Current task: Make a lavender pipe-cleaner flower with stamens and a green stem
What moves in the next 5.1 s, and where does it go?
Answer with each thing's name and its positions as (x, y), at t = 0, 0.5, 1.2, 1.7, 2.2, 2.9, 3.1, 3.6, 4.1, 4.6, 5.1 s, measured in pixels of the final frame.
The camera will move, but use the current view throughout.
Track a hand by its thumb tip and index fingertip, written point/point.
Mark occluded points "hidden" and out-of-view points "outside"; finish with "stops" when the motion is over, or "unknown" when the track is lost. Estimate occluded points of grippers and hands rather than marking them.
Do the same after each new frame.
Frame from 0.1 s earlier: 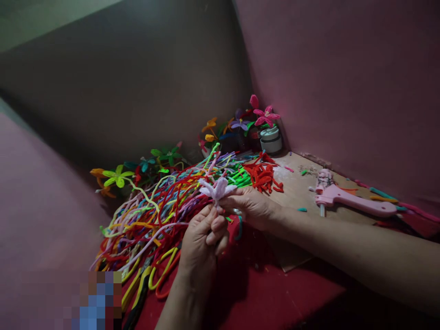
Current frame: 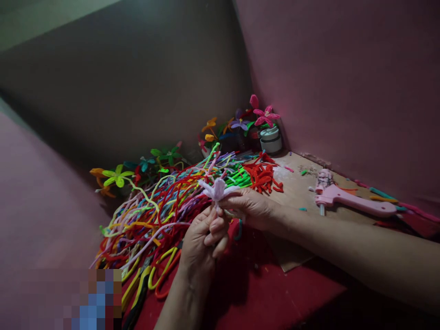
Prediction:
lavender pipe-cleaner flower: (218, 193) (216, 193) (217, 193) (211, 209) (210, 206) (211, 206) (209, 207) (213, 201) (218, 187) (218, 191) (214, 195)
left hand: (219, 210)/(221, 214) (218, 207)/(224, 216) (214, 207)/(226, 218) (197, 214)/(204, 236) (204, 217)/(210, 225) (213, 223)/(204, 192) (199, 217)/(197, 195) (216, 220)/(224, 210) (218, 207)/(216, 198) (223, 208)/(226, 208) (217, 213)/(221, 218)
right hand: (219, 205)/(219, 207) (220, 202)/(223, 210) (219, 203)/(218, 217) (219, 215)/(210, 218) (218, 213)/(212, 221) (218, 213)/(209, 220) (217, 213)/(212, 222) (219, 212)/(214, 221) (220, 195)/(218, 194) (220, 199)/(215, 197) (216, 204)/(216, 212)

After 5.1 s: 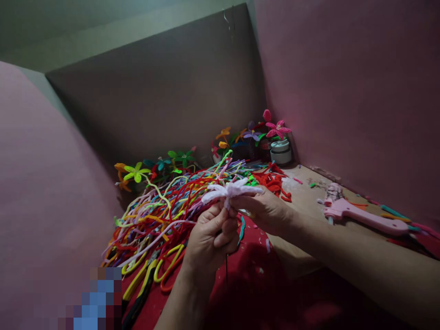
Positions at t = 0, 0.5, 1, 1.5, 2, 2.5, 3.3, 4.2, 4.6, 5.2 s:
lavender pipe-cleaner flower: (229, 192) (228, 192) (228, 192) (227, 189) (228, 197) (227, 197) (232, 191) (231, 199) (226, 212) (231, 193)
left hand: (231, 209)/(234, 214) (236, 209)/(235, 214) (230, 209)/(236, 220) (233, 209)/(233, 222) (202, 200)/(214, 208) (225, 213)/(222, 214) (235, 210)/(247, 223) (203, 189)/(213, 193) (227, 190)/(223, 205) (220, 207)/(222, 195)
right hand: (231, 201)/(230, 208) (231, 199)/(229, 200) (231, 205)/(228, 208) (231, 203)/(232, 217) (232, 207)/(228, 212) (233, 207)/(225, 209) (240, 198)/(245, 217) (237, 205)/(239, 221) (234, 217)/(234, 231) (237, 202)/(232, 210)

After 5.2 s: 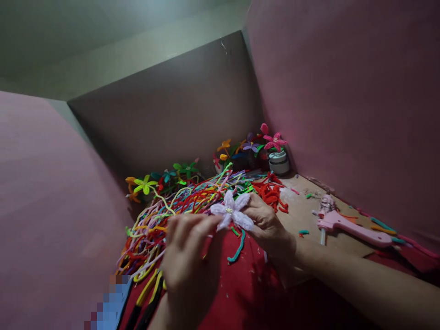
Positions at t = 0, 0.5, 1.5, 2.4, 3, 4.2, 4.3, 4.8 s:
lavender pipe-cleaner flower: (230, 211) (234, 205) (238, 199) (238, 202) (237, 207) (235, 222) (234, 224) (236, 227)
left hand: (220, 226)/(221, 217) (238, 243)/(250, 225) (243, 231)/(255, 216) (237, 233)/(250, 222) (226, 228)/(230, 218) (226, 214)/(227, 210) (231, 212)/(230, 207) (235, 213)/(237, 212)
right hand: (235, 219)/(231, 226) (237, 216)/(228, 216) (243, 207)/(232, 207) (241, 212)/(234, 218) (239, 216)/(233, 222) (237, 229)/(230, 235) (237, 232)/(232, 240) (236, 234)/(231, 239)

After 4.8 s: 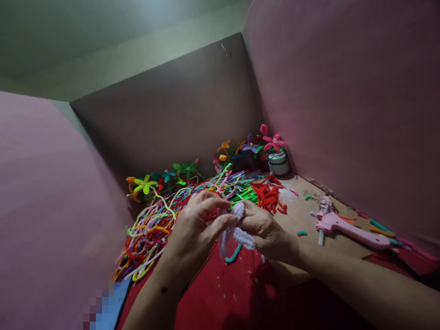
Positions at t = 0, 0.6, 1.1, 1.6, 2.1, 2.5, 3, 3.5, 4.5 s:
lavender pipe-cleaner flower: (232, 227) (233, 230) (241, 192) (243, 193) (239, 197) (235, 201) (231, 198) (238, 199) (236, 196)
left hand: (231, 214)/(233, 213) (236, 213)/(237, 217) (246, 212)/(245, 206) (242, 211)/(247, 208) (239, 210)/(242, 215) (237, 215)/(240, 216) (231, 208)/(235, 216) (240, 214)/(241, 221) (241, 213)/(245, 220)
right hand: (232, 234)/(228, 240) (234, 232)/(233, 243) (244, 198)/(239, 199) (243, 197)/(238, 200) (241, 204)/(237, 207) (236, 204)/(233, 205) (234, 206)/(231, 210) unknown

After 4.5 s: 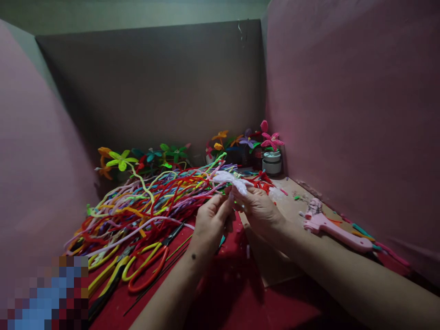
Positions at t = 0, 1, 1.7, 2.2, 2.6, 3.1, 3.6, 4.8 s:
left hand: (234, 201)/(236, 209) (232, 196)/(230, 211) (235, 200)/(237, 210) (228, 196)/(228, 206) (230, 201)/(232, 204) (232, 199)/(233, 207) (230, 201)/(230, 210) (233, 204)/(234, 199)

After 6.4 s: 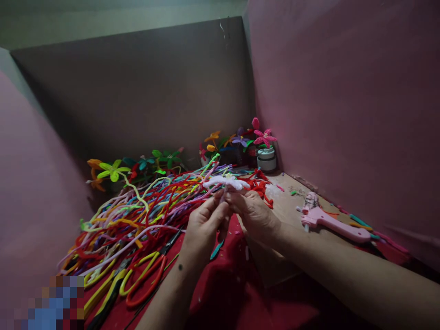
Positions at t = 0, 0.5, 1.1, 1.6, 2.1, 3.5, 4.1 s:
left hand: (228, 203)/(230, 203) (221, 200)/(220, 213) (225, 202)/(229, 204) (224, 201)/(224, 214) (221, 200)/(228, 208) (231, 209)/(235, 216) (226, 215)/(228, 216)

